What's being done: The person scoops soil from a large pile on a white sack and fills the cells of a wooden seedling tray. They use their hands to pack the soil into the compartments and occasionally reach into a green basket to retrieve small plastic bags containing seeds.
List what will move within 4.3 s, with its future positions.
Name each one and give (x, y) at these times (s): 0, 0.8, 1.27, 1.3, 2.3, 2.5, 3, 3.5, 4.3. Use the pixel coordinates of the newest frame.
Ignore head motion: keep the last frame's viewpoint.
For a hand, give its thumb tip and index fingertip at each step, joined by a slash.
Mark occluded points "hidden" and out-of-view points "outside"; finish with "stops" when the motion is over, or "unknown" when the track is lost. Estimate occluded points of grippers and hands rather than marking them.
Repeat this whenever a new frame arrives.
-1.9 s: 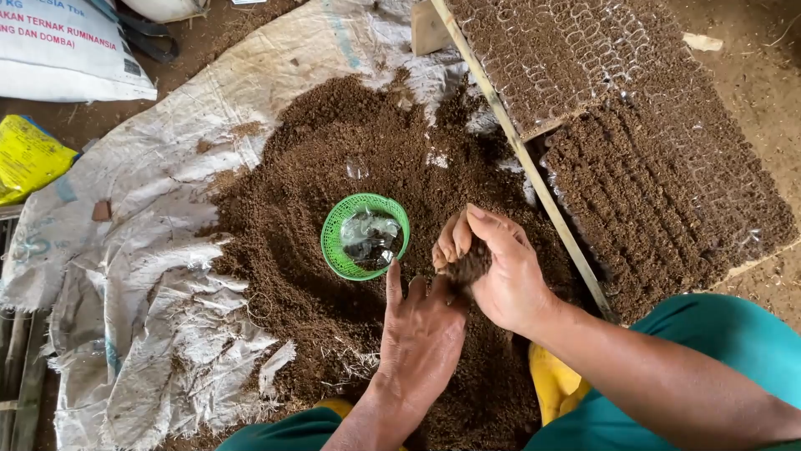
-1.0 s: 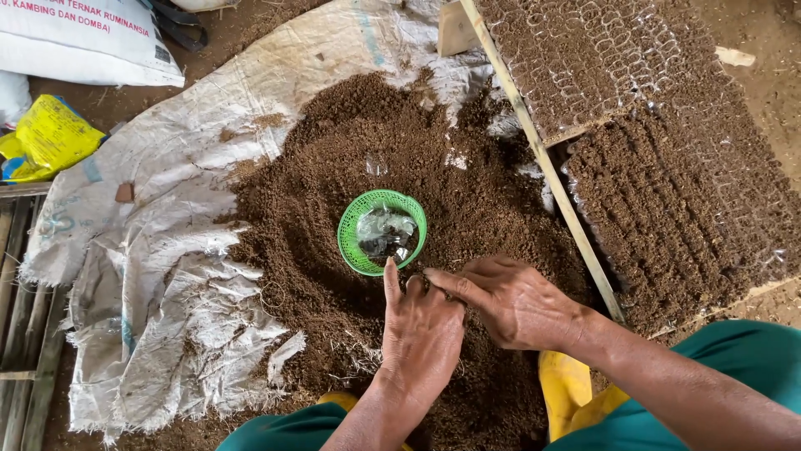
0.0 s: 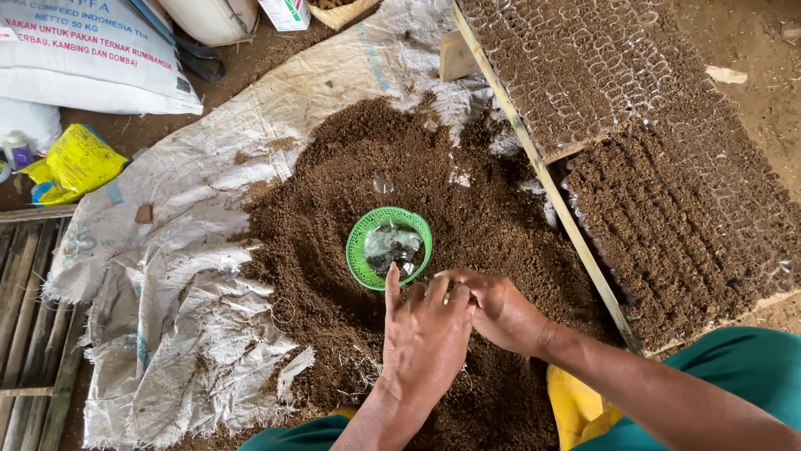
small soil-filled plastic bag: (447, 296) (449, 279) (426, 280) (427, 281) (437, 290) (440, 290) (343, 286) (273, 318) (347, 285)
left hand: (464, 298)/(451, 276) (411, 262)/(453, 261) (395, 261)/(446, 262) (396, 261)/(449, 261) (404, 254)/(451, 273) (406, 259)/(446, 293) (294, 266)/(352, 270) (221, 303)/(277, 300) (304, 265)/(357, 273)
right hand: (465, 293)/(444, 271) (454, 294)/(446, 262) (463, 313)/(446, 285) (461, 313)/(440, 281) (459, 314)/(439, 279) (463, 311)/(439, 278) (454, 300)/(444, 284) (394, 333)/(392, 308) (461, 354)/(470, 345)

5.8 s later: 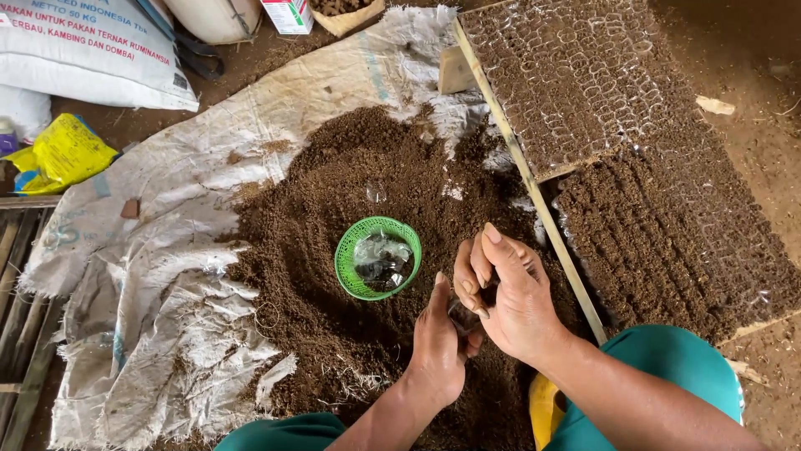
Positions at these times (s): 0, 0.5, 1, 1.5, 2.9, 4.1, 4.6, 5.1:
small soil-filled plastic bag: (462, 317) (459, 317) (415, 290) (412, 292) (344, 281) (448, 317) (442, 308) (447, 340)
left hand: (441, 276)/(471, 304) (425, 269)/(451, 267) (388, 250)/(431, 261) (385, 256)/(429, 274) (305, 260)/(343, 261) (412, 276)/(449, 280) (409, 272)/(447, 280) (408, 274)/(468, 322)
right hand: (488, 234)/(486, 282) (490, 269)/(453, 269) (441, 340)/(420, 283) (435, 327)/(420, 280) (467, 392)/(469, 345) (475, 235)/(469, 279) (471, 305)/(418, 265) (456, 352)/(423, 314)

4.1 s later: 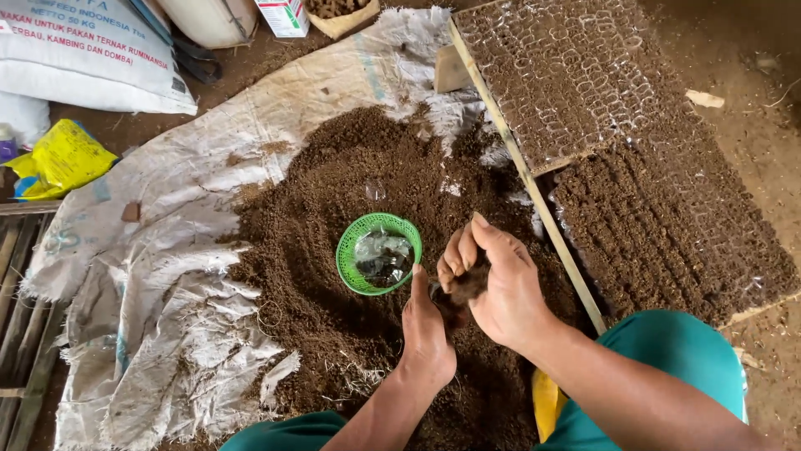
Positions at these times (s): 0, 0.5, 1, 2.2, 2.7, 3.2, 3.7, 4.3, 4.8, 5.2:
small soil-filled plastic bag: (451, 304) (444, 295) (450, 326) (601, 247) (615, 290) (603, 307) (600, 302) (604, 309) (603, 314) (614, 314)
left hand: (415, 265)/(451, 270) (412, 261)/(448, 269) (410, 264)/(471, 309) (426, 280)/(475, 300) (406, 286)/(443, 311) (421, 288)/(451, 315) (427, 291)/(452, 318) (430, 294)/(452, 320) (431, 289)/(455, 315) (429, 298)/(453, 325)
right hand: (476, 221)/(471, 263) (473, 290)/(421, 252) (459, 336)/(426, 301) (608, 261)/(592, 243) (616, 299)/(610, 284) (597, 315)/(609, 298) (597, 306)/(597, 292) (603, 320)/(595, 299) (607, 327)/(599, 305) (648, 308)/(637, 311)

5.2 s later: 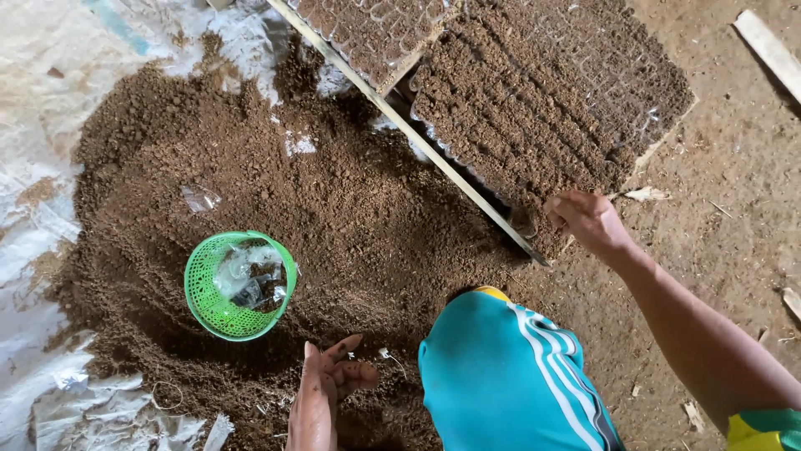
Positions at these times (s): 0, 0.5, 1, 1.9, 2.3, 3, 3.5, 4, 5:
left hand: (305, 345)/(357, 338) (308, 354)/(360, 345) (309, 358)/(360, 349) (311, 359)/(361, 351) (313, 360)/(362, 353) (311, 364)/(363, 354) (310, 367)/(364, 356) (308, 371)/(361, 360) (310, 433)/(313, 391)
right hand: (557, 205)/(547, 210) (547, 235)/(536, 228) (531, 238)/(536, 230) (550, 237)/(542, 222) (558, 236)/(534, 228) (515, 206)/(495, 200) (525, 201)/(526, 191) (512, 187)/(529, 177) (508, 278)/(507, 287)

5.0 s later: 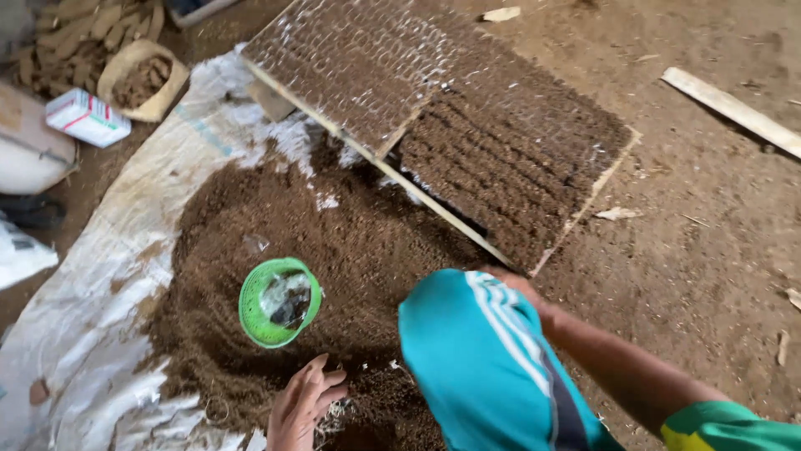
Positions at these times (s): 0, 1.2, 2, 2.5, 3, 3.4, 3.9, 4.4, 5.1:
bunch of clear plastic bags: (284, 296) (284, 296) (281, 300) (265, 302) (279, 299) (267, 300) (278, 294) (279, 294) (258, 303)
left hand: (316, 371)/(323, 355) (137, 413)/(120, 368) outside/(23, 397) outside/(47, 383) (64, 419)/(96, 385) (62, 430)/(93, 391) (62, 420)/(96, 383) (56, 421)/(91, 386) outside
right hand: (476, 272)/(477, 279) (443, 219)/(433, 210) (301, 299)/(310, 294) (292, 287)/(303, 293) (304, 284)/(311, 293) (303, 284)/(301, 293) (311, 276)/(314, 283) (304, 272)/(307, 280) (266, 239)/(266, 237)

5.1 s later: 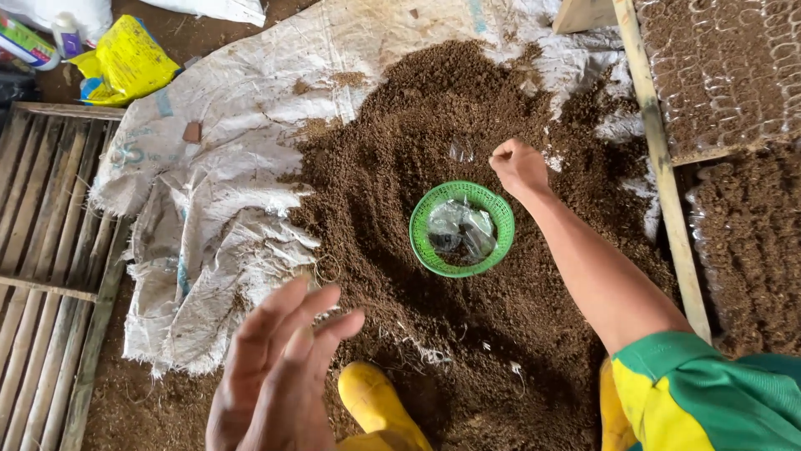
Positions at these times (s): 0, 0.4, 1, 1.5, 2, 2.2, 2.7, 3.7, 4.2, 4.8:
small empty clear plastic bag: (461, 153) (464, 144) (530, 139) (625, 293) (689, 284) (685, 274) (682, 271) (661, 263) (689, 273) (676, 297)
right hand: (494, 161)/(492, 158) (476, 142)/(472, 144) (547, 140)/(534, 143) (654, 258)/(634, 269) (679, 252)/(674, 254) (690, 243)/(678, 241) (686, 247)/(672, 247) (682, 226)/(653, 272) (694, 244)/(659, 281) (671, 249)/(654, 264)

